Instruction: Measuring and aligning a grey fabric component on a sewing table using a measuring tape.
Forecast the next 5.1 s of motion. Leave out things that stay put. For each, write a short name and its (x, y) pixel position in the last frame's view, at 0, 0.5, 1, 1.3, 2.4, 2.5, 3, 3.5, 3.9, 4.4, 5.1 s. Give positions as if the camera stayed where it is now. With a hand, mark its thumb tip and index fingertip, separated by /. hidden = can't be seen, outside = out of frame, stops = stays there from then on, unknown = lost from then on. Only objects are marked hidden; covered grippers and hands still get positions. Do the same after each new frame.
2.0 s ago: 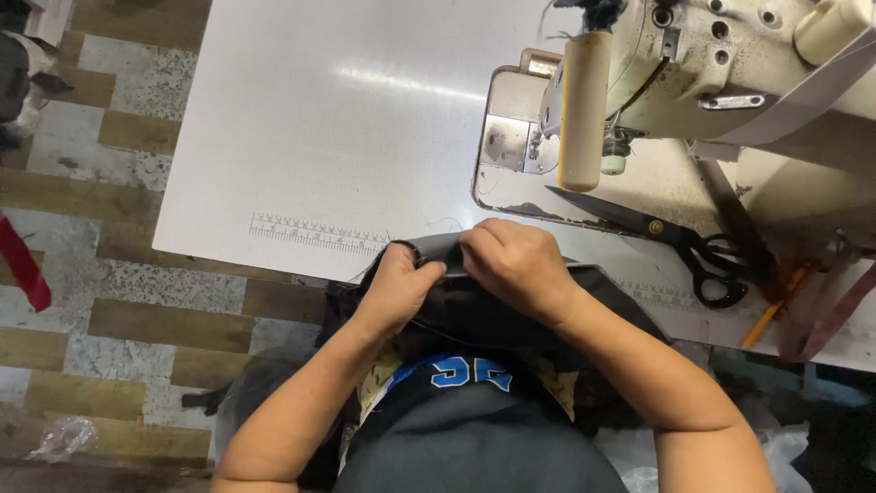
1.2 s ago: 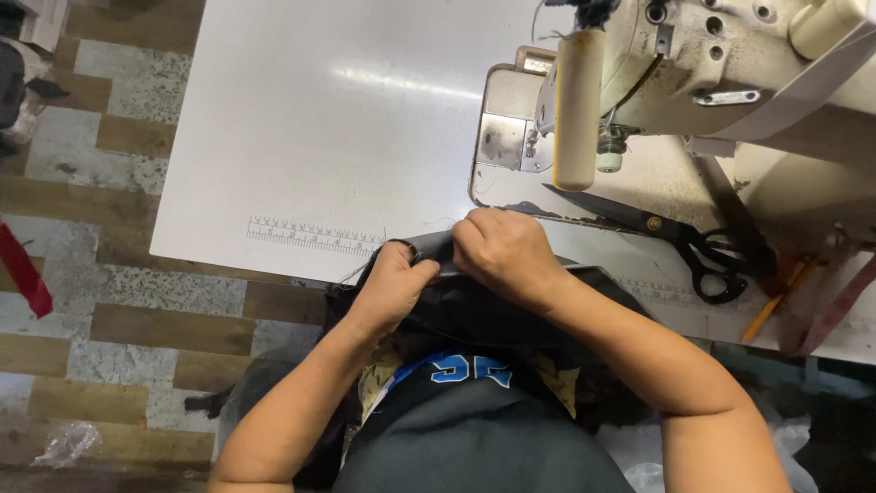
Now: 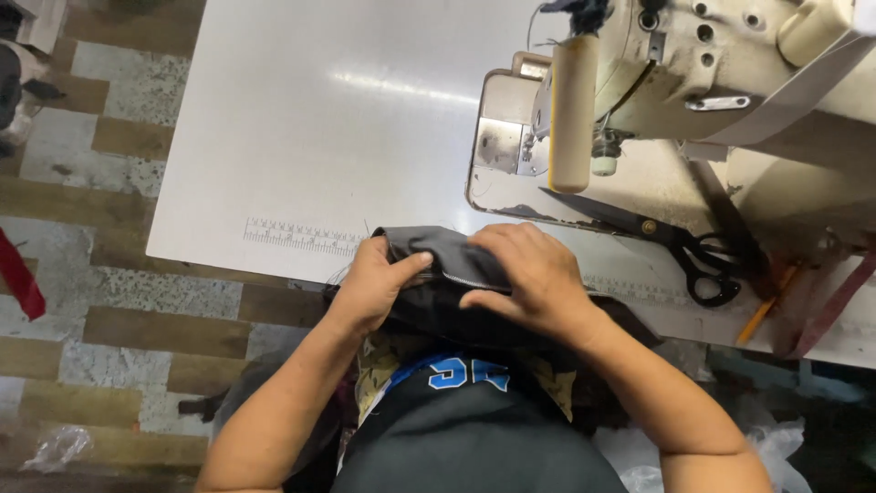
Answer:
dark grey fabric garment: (452, 290) (467, 296) (467, 287) (467, 287) (477, 286) (476, 285) (468, 277) (460, 282) (457, 282) (460, 282) (478, 273)
left hand: (437, 253)/(436, 243) (448, 260)/(444, 243) (455, 282)/(450, 274) (452, 270)/(444, 262) (452, 267)/(477, 195) (468, 244)/(479, 215) (455, 202)/(456, 194) (458, 207)/(455, 174) (449, 211)/(443, 161) (436, 197)/(430, 146) (448, 244)/(452, 249)
right hand: (461, 296)/(470, 242) (491, 228)/(491, 253) (484, 213)/(483, 244) (486, 256)/(485, 204) (506, 219)/(495, 228) (505, 219)/(494, 226) (517, 228)/(511, 225) (473, 233)/(470, 229) (469, 237)/(473, 231) (469, 232)/(469, 235) (490, 224)/(492, 215)

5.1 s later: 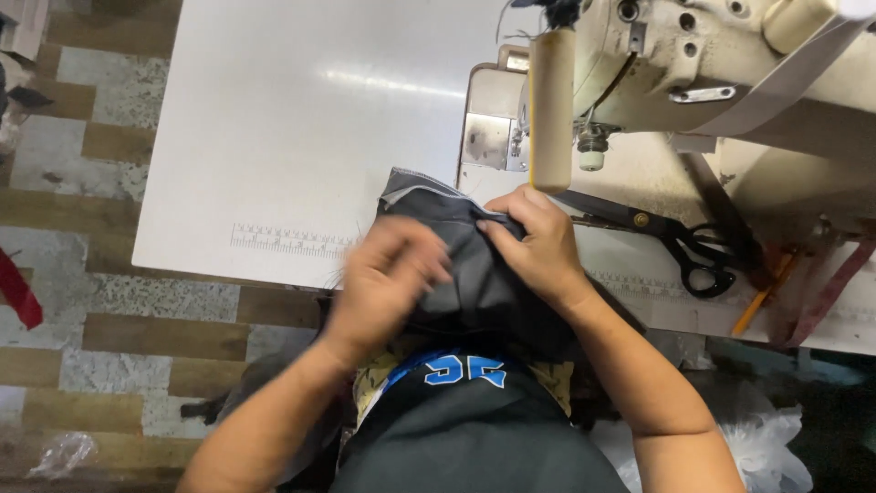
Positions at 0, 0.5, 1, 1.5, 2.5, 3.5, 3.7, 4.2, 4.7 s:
dark grey fabric garment: (472, 271) (470, 299) (462, 302) (472, 297) (464, 294) (463, 298) (461, 278) (474, 273) (464, 260)
left hand: (438, 244)/(443, 249) (464, 270)/(466, 260) (456, 277)/(455, 265) (436, 273)/(440, 261) (410, 273)/(413, 260) (473, 283)/(454, 251) (442, 246)/(430, 227) (474, 245)/(481, 211) (479, 199)/(473, 187)
right hand: (483, 221)/(485, 212) (503, 267)/(484, 262) (468, 257)/(474, 254) (487, 243)/(495, 244) (494, 241)/(495, 234) (468, 222)/(465, 235) (444, 310)/(453, 212) (523, 221)/(515, 190) (491, 216)/(490, 207)

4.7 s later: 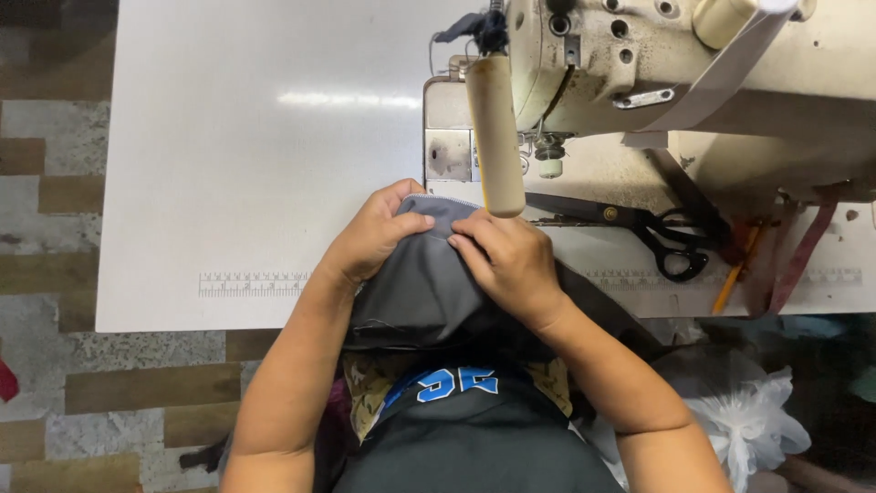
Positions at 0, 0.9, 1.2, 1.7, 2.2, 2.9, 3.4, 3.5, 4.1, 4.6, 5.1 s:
dark grey fabric garment: (435, 283) (416, 276) (422, 279) (440, 304) (439, 312) (436, 311) (441, 310) (439, 303) (436, 312) (437, 282) (441, 312)
left hand: (441, 220)/(434, 209) (396, 205)/(384, 186) (354, 200)/(339, 199) (448, 263)/(445, 249) (447, 257)/(445, 246) (442, 262)/(443, 250) (424, 266)/(425, 258) (406, 257)/(408, 256) (447, 277)/(442, 262) (435, 273)/(462, 298) (455, 277)/(462, 294)
right hand: (455, 236)/(453, 228) (444, 239)/(457, 191) (471, 217)/(464, 218) (462, 288)/(456, 274) (440, 266)/(448, 265) (442, 266)/(440, 260) (449, 258)/(446, 267) (481, 244)/(476, 244) (441, 260)/(434, 254) (442, 235)/(439, 233) (469, 284)/(461, 285)

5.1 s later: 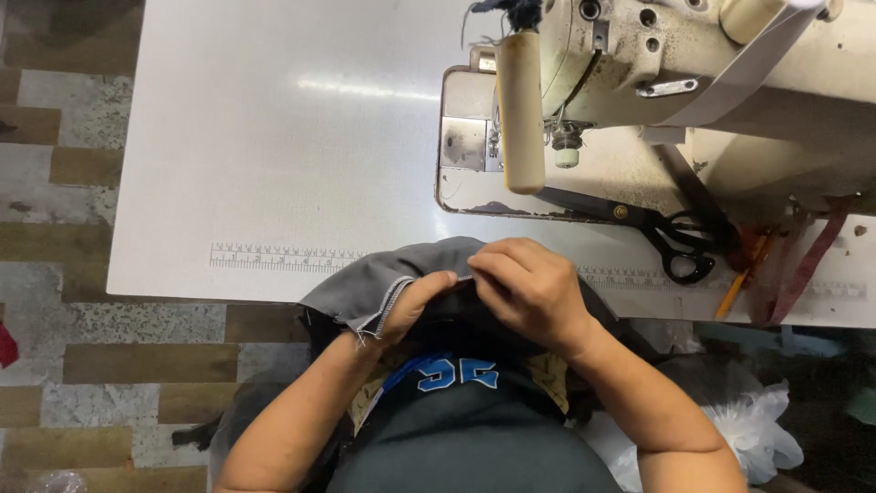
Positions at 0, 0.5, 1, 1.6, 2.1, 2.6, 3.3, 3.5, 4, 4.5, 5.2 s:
dark grey fabric garment: (449, 294) (454, 297) (449, 297) (448, 298) (454, 297) (454, 304) (463, 298) (455, 286) (448, 277) (444, 282) (436, 280)
left hand: (464, 261)/(470, 280) (457, 273)/(447, 281) (446, 266)/(440, 270) (435, 275)/(438, 281) (453, 294)/(450, 293) (473, 258)/(470, 268) (450, 279)/(434, 217) (455, 238)/(449, 186) (448, 197)/(449, 187) (445, 200)/(455, 176) (426, 208)/(432, 173)
right hand: (479, 267)/(472, 267) (459, 247)/(470, 247) (464, 252)/(465, 252) (459, 252)/(464, 247) (489, 227)/(499, 229) (463, 268)/(454, 257) (453, 272)/(463, 227) (495, 234)/(479, 208) (479, 222)/(479, 214) (467, 221)/(465, 230) (462, 238)/(459, 240)

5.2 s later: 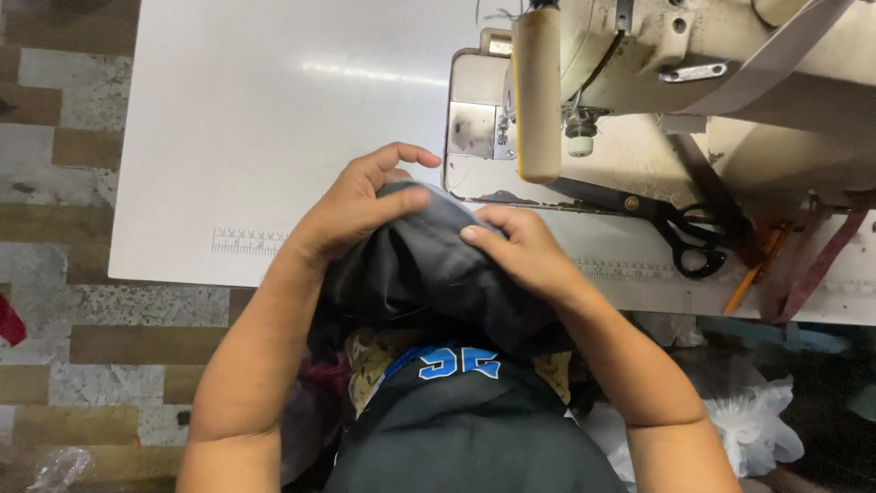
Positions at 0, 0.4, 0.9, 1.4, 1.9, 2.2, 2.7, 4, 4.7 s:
dark grey fabric garment: (438, 271) (483, 277) (471, 306) (462, 284) (448, 275) (454, 277) (448, 279) (446, 286) (461, 284)
left hand: (429, 197)/(435, 162) (480, 243)/(469, 245) (486, 277)/(496, 270) (486, 299)/(493, 297) (472, 286)/(486, 301) (482, 293)/(492, 292) (478, 295)/(495, 285) (496, 266)/(465, 279) (475, 263)/(459, 208)
right hand: (466, 229)/(462, 230) (517, 239)/(527, 234) (498, 297)/(504, 272) (498, 248)/(493, 248) (473, 309)/(474, 297) (501, 277)/(502, 277) (486, 266)/(483, 272) (481, 251)/(473, 252) (495, 233)/(493, 224)

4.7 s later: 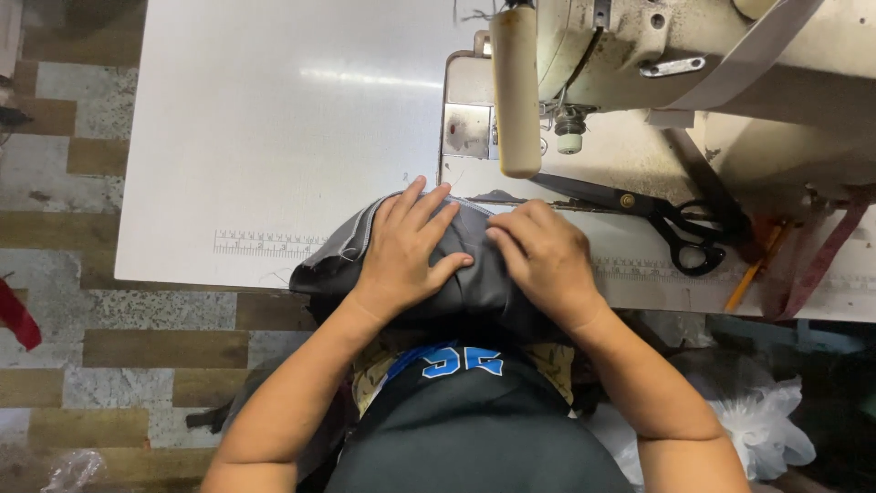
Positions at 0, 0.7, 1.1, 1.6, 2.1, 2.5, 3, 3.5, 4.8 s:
dark grey fabric garment: (458, 281) (454, 283) (455, 281) (459, 257) (457, 268) (456, 268) (449, 269) (449, 268) (456, 276)
left hand: (472, 260)/(455, 206) (470, 267)/(454, 203) (469, 268)/(455, 203) (462, 268)/(453, 202) (427, 238)/(486, 250) (481, 279)/(488, 298) (461, 285)/(476, 295) (466, 285)/(470, 293) (455, 289)/(474, 293)
right hand: (492, 231)/(490, 222) (462, 238)/(471, 238) (478, 244)/(492, 242) (525, 250)/(528, 247) (508, 278)/(490, 278) (505, 268)/(502, 266) (500, 244)/(504, 250) (475, 267)/(479, 235) (492, 269)/(495, 271)

